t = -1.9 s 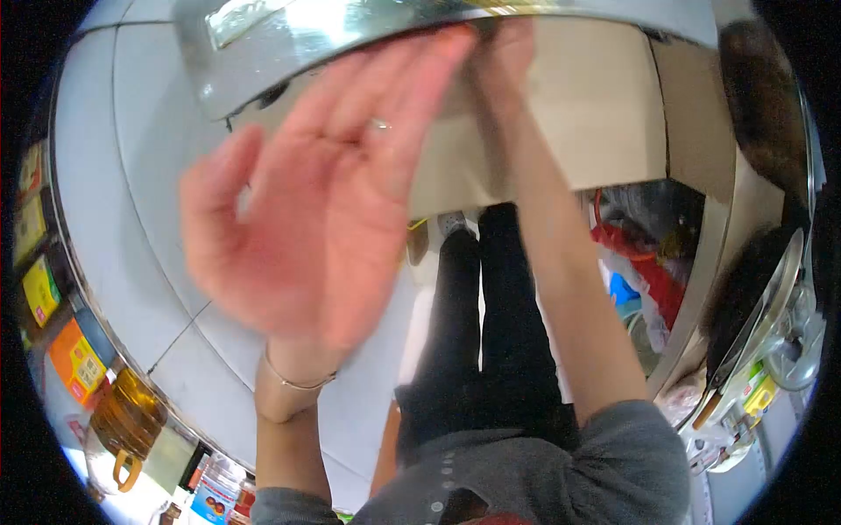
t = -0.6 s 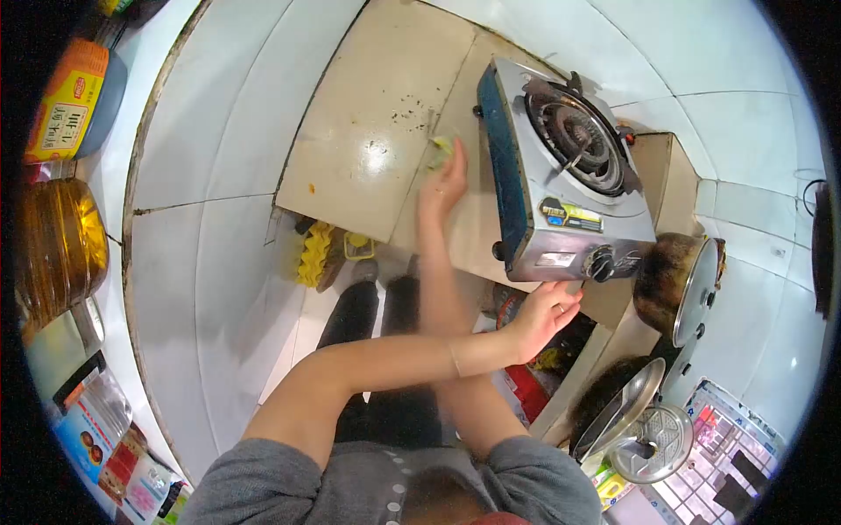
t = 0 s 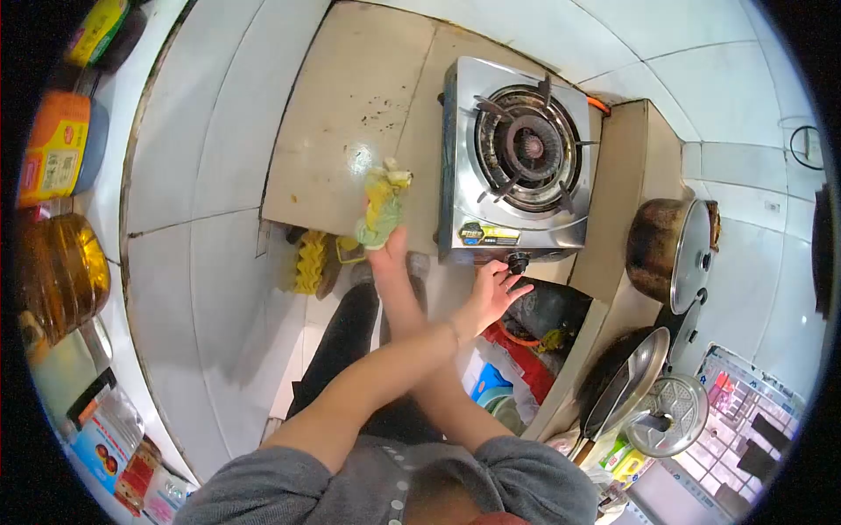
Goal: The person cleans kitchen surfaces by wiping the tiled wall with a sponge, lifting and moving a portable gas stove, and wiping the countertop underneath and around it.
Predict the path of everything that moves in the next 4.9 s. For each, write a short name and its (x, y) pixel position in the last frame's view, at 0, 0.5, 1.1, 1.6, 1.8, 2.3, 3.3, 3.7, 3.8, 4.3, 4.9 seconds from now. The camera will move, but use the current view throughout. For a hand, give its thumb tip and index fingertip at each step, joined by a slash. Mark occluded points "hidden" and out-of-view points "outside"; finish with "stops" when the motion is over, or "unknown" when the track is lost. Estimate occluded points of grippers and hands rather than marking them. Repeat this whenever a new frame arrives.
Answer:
stainless steel portable gas stove: (516, 161) (552, 172) (525, 162) (538, 191) (537, 199) (536, 195) (534, 198) (539, 197) (539, 201) (538, 195) (531, 200)
yellow-green cleaning cloth: (382, 203) (384, 221) (616, 125) (622, 124) (619, 114) (578, 106) (550, 114) (460, 68) (492, 64) (572, 97) (432, 27)
left hand: (506, 265)/(506, 267) (491, 235)/(503, 209) (461, 157)/(449, 164) (488, 241)/(469, 219) (492, 250)/(472, 227) (492, 252)/(472, 230) (495, 252)/(471, 229) (495, 248)/(477, 226) (493, 249)/(476, 227) (491, 252)/(472, 229) (486, 255)/(468, 237)
right hand: (394, 206)/(383, 186) (408, 224)/(397, 204) (627, 121)/(623, 109) (633, 118)/(630, 111) (626, 109)/(623, 107) (577, 111)/(584, 97) (544, 116)/(558, 103) (475, 69)/(481, 62) (504, 63)/(502, 61) (571, 95)/(577, 98) (446, 28)/(442, 27)

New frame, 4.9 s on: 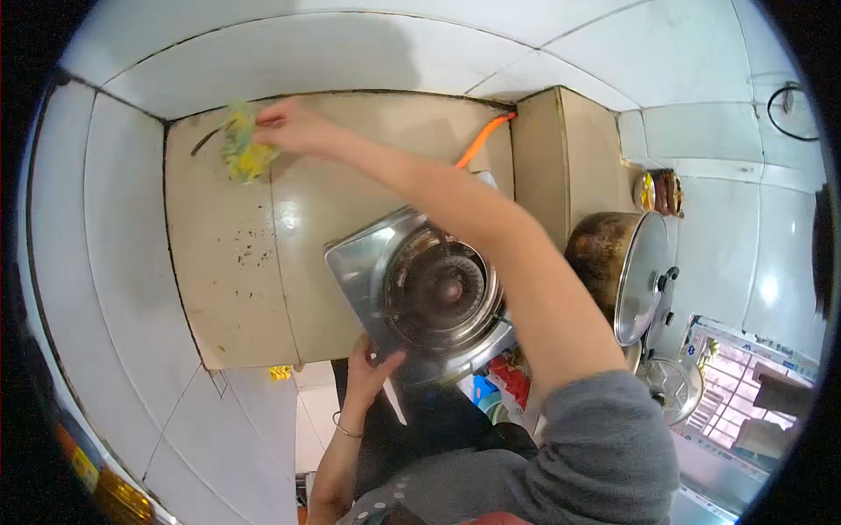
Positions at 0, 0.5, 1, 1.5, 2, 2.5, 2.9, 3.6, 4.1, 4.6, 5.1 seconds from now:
yellow-green cleaning cloth: (244, 143) (461, 112) (451, 119) (451, 109) (412, 120) (410, 116) (468, 96) (490, 100) (398, 129) (401, 110) (413, 109)
right hand: (258, 139)/(259, 130) (467, 110)/(458, 102) (474, 103)/(465, 97) (464, 95)/(469, 89) (458, 81)/(452, 76) (412, 119)/(438, 101) (473, 104)/(486, 96) (492, 103)/(486, 100) (401, 140)/(405, 106) (402, 111)/(402, 87) (419, 114)/(426, 92)

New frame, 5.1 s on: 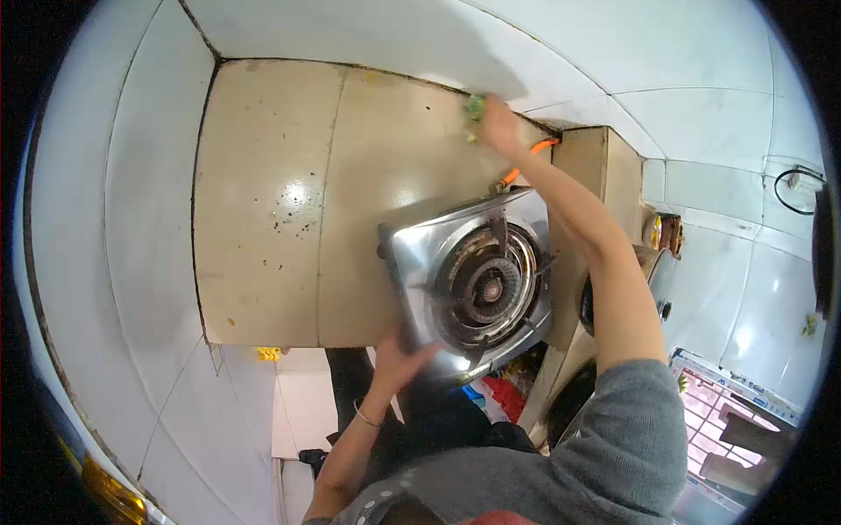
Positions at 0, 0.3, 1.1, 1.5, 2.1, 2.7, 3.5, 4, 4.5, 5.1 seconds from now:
stainless steel portable gas stove: (470, 282) (474, 280) (478, 261) (469, 259) (480, 248) stops
yellow-green cleaning cloth: (474, 114) (330, 93) (501, 126) (308, 80) (523, 104) (609, 129) (550, 124) (570, 122) (512, 119) (299, 105)
left hand: (436, 347)/(410, 317) (441, 334)/(417, 312) (448, 304)/(418, 281) (443, 303)/(418, 284) (443, 305)/(420, 280) (447, 305)/(425, 283) (442, 306)/(420, 279) (437, 311)/(415, 285) (446, 306)/(416, 274) (446, 297)/(409, 264)
right hand: (480, 121)/(490, 102) (339, 101)/(340, 81) (495, 118)/(506, 116) (321, 83)/(330, 75) (516, 127)/(509, 122) (597, 151)/(594, 142) (530, 141)/(530, 136) (576, 130)/(567, 119) (523, 120)/(520, 105) (307, 97)/(309, 78)

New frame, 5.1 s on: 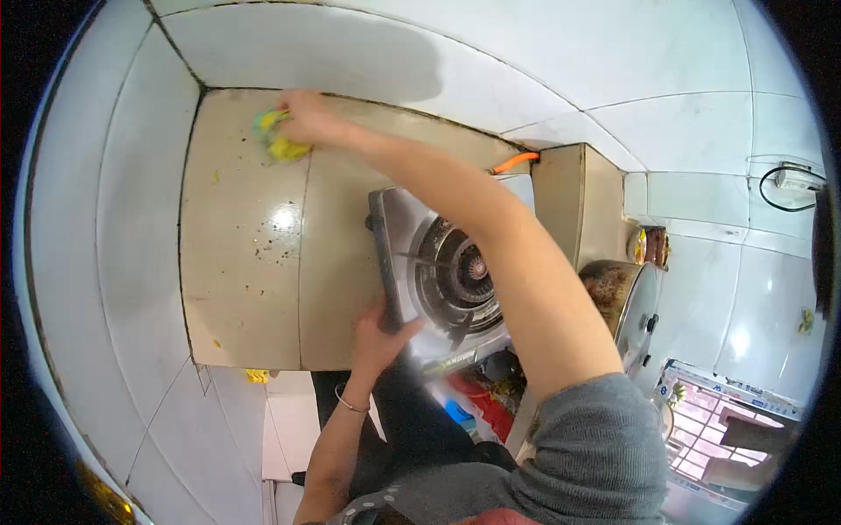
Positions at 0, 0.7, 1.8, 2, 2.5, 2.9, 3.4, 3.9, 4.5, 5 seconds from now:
stainless steel portable gas stove: (453, 273) (428, 247) stops
yellow-green cleaning cloth: (279, 135) (419, 61) (261, 3) (473, 53) (278, 16) (366, 19) (305, 20) (275, 12) (224, 24) (209, 6)
left hand: (421, 321)/(386, 289) (360, 277)/(344, 257) (285, 413)/(265, 390) (285, 424)/(266, 404) (288, 428)/(271, 409) (283, 422)/(269, 405) (271, 425)/(262, 410) (272, 426)/(264, 413) (281, 435)/(275, 421) (283, 433)/(278, 419)
right hand: (286, 127)/(287, 109) (434, 55)/(429, 37) (273, 22)/(269, 11) (476, 66)/(472, 45) (305, 32)/(294, 19) (365, 31)/(358, 19) (300, 23)/(291, 15) (281, 21)/(273, 18) (241, 25)/(235, 17) (208, 39)/(199, 33)

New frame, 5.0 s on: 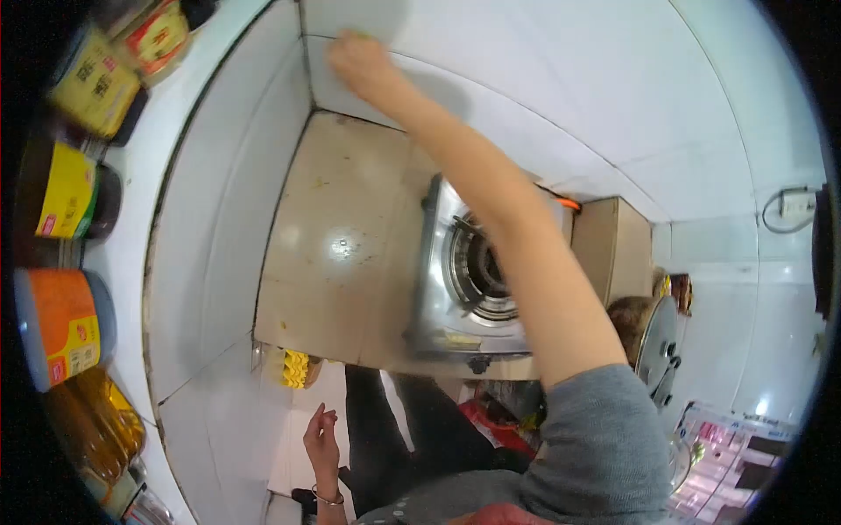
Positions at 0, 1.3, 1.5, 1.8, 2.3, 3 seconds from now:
yellow-green cleaning cloth: (352, 42) (529, 117) (462, 84) (547, 125) (624, 168) (317, 31)
left hand: (326, 418)/(324, 406) (354, 390)/(351, 378) (355, 390)/(353, 378) (364, 389)/(361, 378) (351, 395)/(349, 384) (320, 420)/(316, 409)
right hand: (347, 68)/(342, 61) (524, 122)/(538, 115) (468, 102)/(471, 94) (549, 139)/(550, 134) (610, 172)/(609, 172) (318, 52)/(304, 47)

